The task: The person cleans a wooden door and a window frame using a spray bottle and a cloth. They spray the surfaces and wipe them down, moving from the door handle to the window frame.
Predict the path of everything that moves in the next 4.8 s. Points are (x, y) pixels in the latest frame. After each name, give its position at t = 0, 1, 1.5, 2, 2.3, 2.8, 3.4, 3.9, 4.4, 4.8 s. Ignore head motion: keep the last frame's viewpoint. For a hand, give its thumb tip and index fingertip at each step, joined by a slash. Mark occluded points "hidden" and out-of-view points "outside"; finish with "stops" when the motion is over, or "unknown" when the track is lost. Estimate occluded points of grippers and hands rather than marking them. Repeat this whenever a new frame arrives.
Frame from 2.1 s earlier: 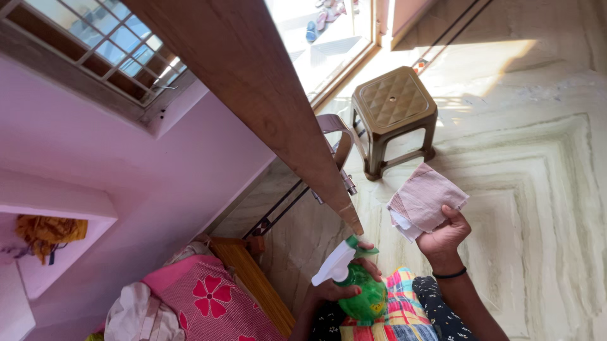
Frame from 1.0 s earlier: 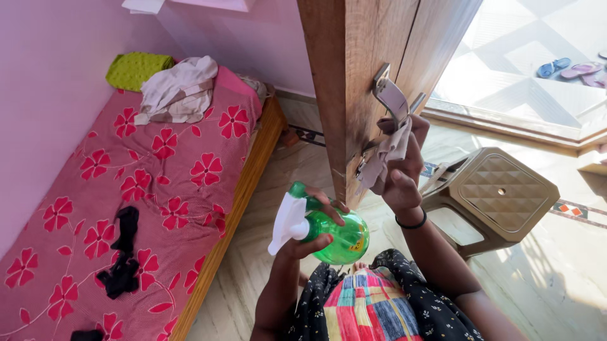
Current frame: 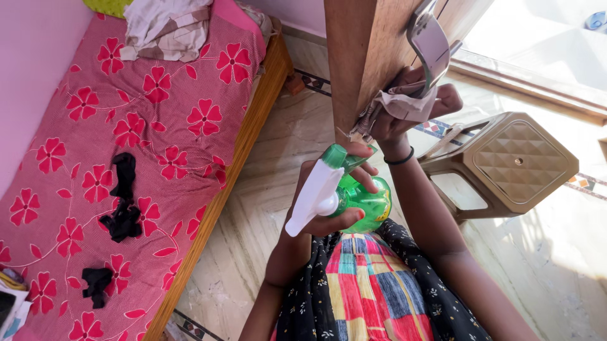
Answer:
green spray bottle: (349, 197) (335, 242) (337, 249) (338, 255) (351, 259) (347, 256) (353, 258) (355, 255) (354, 247) (345, 241)
pale pink cleaning cloth: (400, 107) (427, 72) (434, 79) (404, 96) (399, 71) (396, 91) (394, 106) (401, 106) (416, 67) (424, 86)
wooden door: (389, 47) (386, 80) (391, 71) (394, 59) (368, 76) (385, 63) (386, 66) (392, 59) (394, 45) (403, 30)
left hand: (361, 213)/(364, 153) (354, 258)/(357, 194) (360, 266)/(373, 207) (354, 269)/(368, 209) (367, 274)/(384, 216) (360, 268)/(374, 214) (368, 270)/(382, 217) (374, 268)/(390, 215) (373, 260)/(392, 206) (360, 254)/(377, 198)
right hand: (389, 100)/(403, 80) (442, 70)/(476, 22) (421, 86)/(465, 57) (400, 91)/(450, 60) (422, 43)/outside (392, 82)/(447, 58) (390, 98)/(438, 74) (400, 95)/(447, 60) (424, 57)/(442, 45) (430, 80)/(444, 59)

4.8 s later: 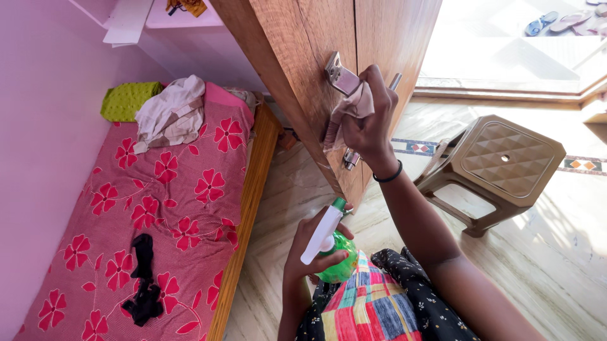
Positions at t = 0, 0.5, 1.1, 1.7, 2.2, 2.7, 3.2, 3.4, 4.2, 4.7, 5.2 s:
green spray bottle: (330, 249) (334, 246) (332, 245) (328, 252) (329, 257) (321, 258) (319, 262) (319, 260) (328, 251) (327, 248) (306, 250)
pale pink cleaning cloth: (351, 108) (357, 123) (352, 134) (361, 123) (345, 93) (363, 114) (362, 129) (363, 135) (423, 140) (407, 110) (332, 84)
wooden door: (337, 76) (343, 69) (338, 77) (340, 84) (331, 96) (334, 94) (338, 92) (341, 86) outside stops
left hand: (345, 258)/(349, 206) (351, 253)/(353, 204) (349, 252)/(350, 205) (346, 260)/(345, 212) (346, 266)/(347, 217) (335, 267)/(336, 218) (334, 270)/(334, 220) (335, 268)/(334, 219) (343, 258)/(343, 209) (343, 257)/(343, 208) (320, 255)/(316, 207)
right hand: (354, 103)/(357, 87) (356, 118)/(367, 95) (348, 133)/(350, 122) (351, 117)/(384, 89) (344, 87)/(350, 74) (358, 105)/(382, 86) (355, 128)/(374, 103) (359, 133)/(376, 114) (450, 132)/(426, 114) (416, 138)/(413, 88) (327, 108)/(355, 25)

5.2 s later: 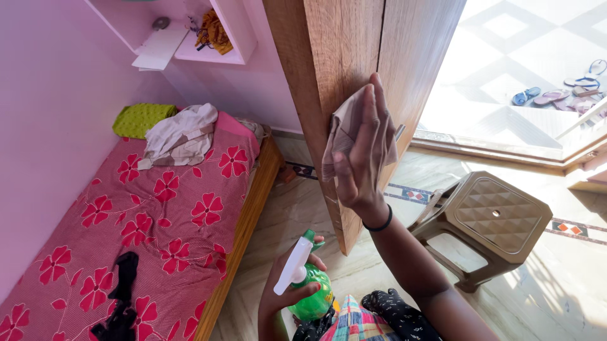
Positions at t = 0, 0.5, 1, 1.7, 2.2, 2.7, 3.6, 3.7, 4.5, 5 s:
green spray bottle: (304, 282) (289, 279) (308, 267) (315, 268) (315, 228) (323, 202) (307, 238) (311, 239) (340, 250) (336, 275)
pale pink cleaning cloth: (351, 131) (327, 57) (347, 70) (375, 48) (357, 60) (357, 75) (337, 87) (376, 43) (358, 170) (376, 134)
left hand: (318, 288)/(318, 240) (301, 280)/(297, 234) (323, 275)/(326, 222) (336, 274)/(333, 215) (344, 233)/(338, 172) (350, 223)/(344, 170) (331, 262)/(300, 186) (334, 266)/(303, 190) (342, 276)/(323, 206) (341, 300)/(326, 241)
right hand: (345, 150)/(374, 87) (326, 101)/(340, 2) (369, 116)/(346, 60) (373, 105)/(370, 38) (353, 137)/(343, 74) (358, 149)/(345, 94) (362, 133)/(334, 95) (377, 109)/(358, 60) (344, 201)/(351, 162) (366, 160)/(377, 119)

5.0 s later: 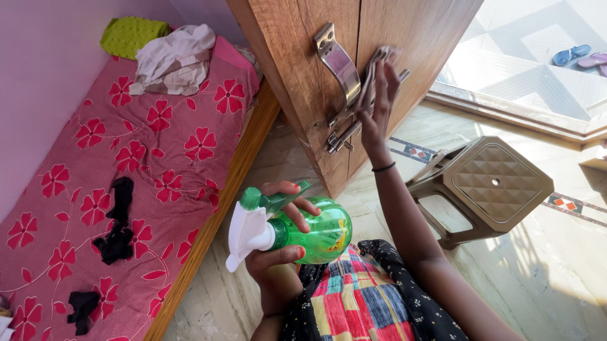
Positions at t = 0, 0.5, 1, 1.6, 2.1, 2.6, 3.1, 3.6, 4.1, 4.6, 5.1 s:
green spray bottle: (296, 230) (283, 241) (295, 243) (294, 238) (284, 234) (281, 236) (287, 240) (284, 248) (264, 236) (214, 204) (186, 203)
pale pink cleaning cloth: (375, 78) (359, 84) (379, 64) (368, 67) (358, 63) (345, 88) (344, 92) (341, 86) (319, 130) (309, 132) (315, 68)
wooden door: (351, 66) (351, 66) (351, 66) (351, 66) (351, 66) (351, 66) (351, 66) (351, 66) (351, 66) (351, 66) (303, 57)
left hand: (296, 256)/(291, 194) (289, 266)/(279, 201) (301, 267)/(299, 202) (303, 264)/(302, 199) (293, 261)/(292, 199) (291, 258)/(277, 203) (297, 263)/(299, 206) (292, 272)/(299, 212) (272, 255)/(286, 195) (215, 222)/(222, 176) (185, 221)/(207, 171)
right hand: (358, 108)/(380, 59) (349, 119)/(352, 95) (371, 85)/(373, 57) (370, 99)/(366, 52) (365, 97)/(360, 47) (356, 113)/(352, 66) (355, 119)/(350, 72) (346, 107)/(344, 66) (321, 150)/(327, 110) (302, 153)/(311, 127) (278, 114)/(296, 73)

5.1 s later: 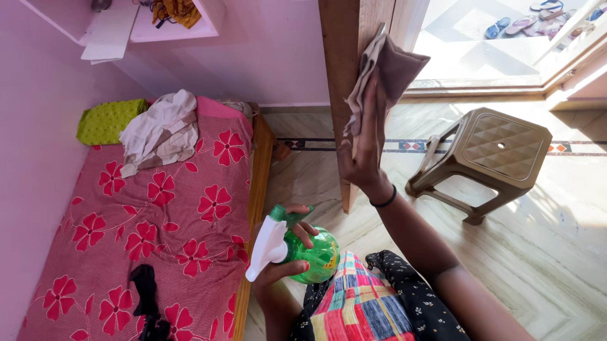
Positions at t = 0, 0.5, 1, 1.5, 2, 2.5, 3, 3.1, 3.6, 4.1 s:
green spray bottle: (298, 251) (261, 272) (305, 241) (335, 210) (280, 174) (250, 162) (247, 164) (247, 164) (252, 168) (265, 172)
pale pink cleaning cloth: (387, 78) (376, 93) (382, 79) (386, 82) (383, 119) (381, 150) (331, 132) (325, 125) (341, 140) (323, 175)
wooden door: (356, 76) (358, 84) (359, 51) (367, 4) (390, 30) (395, 25) (357, 19) stops
left hand: (307, 269)/(302, 211) (262, 288)/(265, 230) (312, 254)/(321, 205) (339, 224)/(364, 181) (271, 191)/(318, 176) (239, 174)/(284, 173) (237, 174)/(278, 173) (237, 175)/(279, 172) (240, 178)/(282, 176) (269, 161)/(312, 143)
right hand: (350, 135)/(372, 87) (344, 138)/(376, 94) (348, 135)/(375, 92) (350, 133)/(375, 100) (347, 149)/(373, 127) (348, 152)/(401, 155) (308, 146)/(343, 125) (300, 139)/(339, 119) (322, 148)/(362, 132) (323, 179)/(336, 167)

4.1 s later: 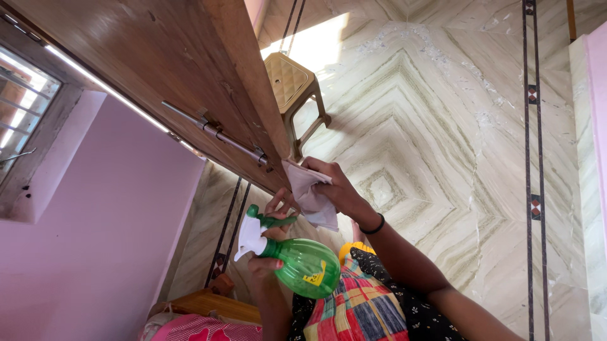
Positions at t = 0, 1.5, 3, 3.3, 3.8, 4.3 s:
green spray bottle: (294, 260) (295, 280) (300, 266) (281, 270) (282, 247) (261, 256)
pale pink cleaning cloth: (311, 192) (267, 222) (319, 213) (342, 161) (298, 136) (262, 102)
wooden door: (194, 76) (194, 76) (194, 76) (194, 76) (211, 117) (184, 111)
left hand: (283, 252)/(272, 199) (266, 277)/(255, 231) (297, 265)/(288, 223) (292, 278)/(277, 209) (310, 257)/(294, 200) (286, 267)/(279, 207)
right hand: (316, 192)/(304, 178) (291, 189)/(283, 185) (321, 203)/(312, 191) (359, 152)/(345, 130) (283, 146)/(287, 107) (245, 106)/(263, 37)

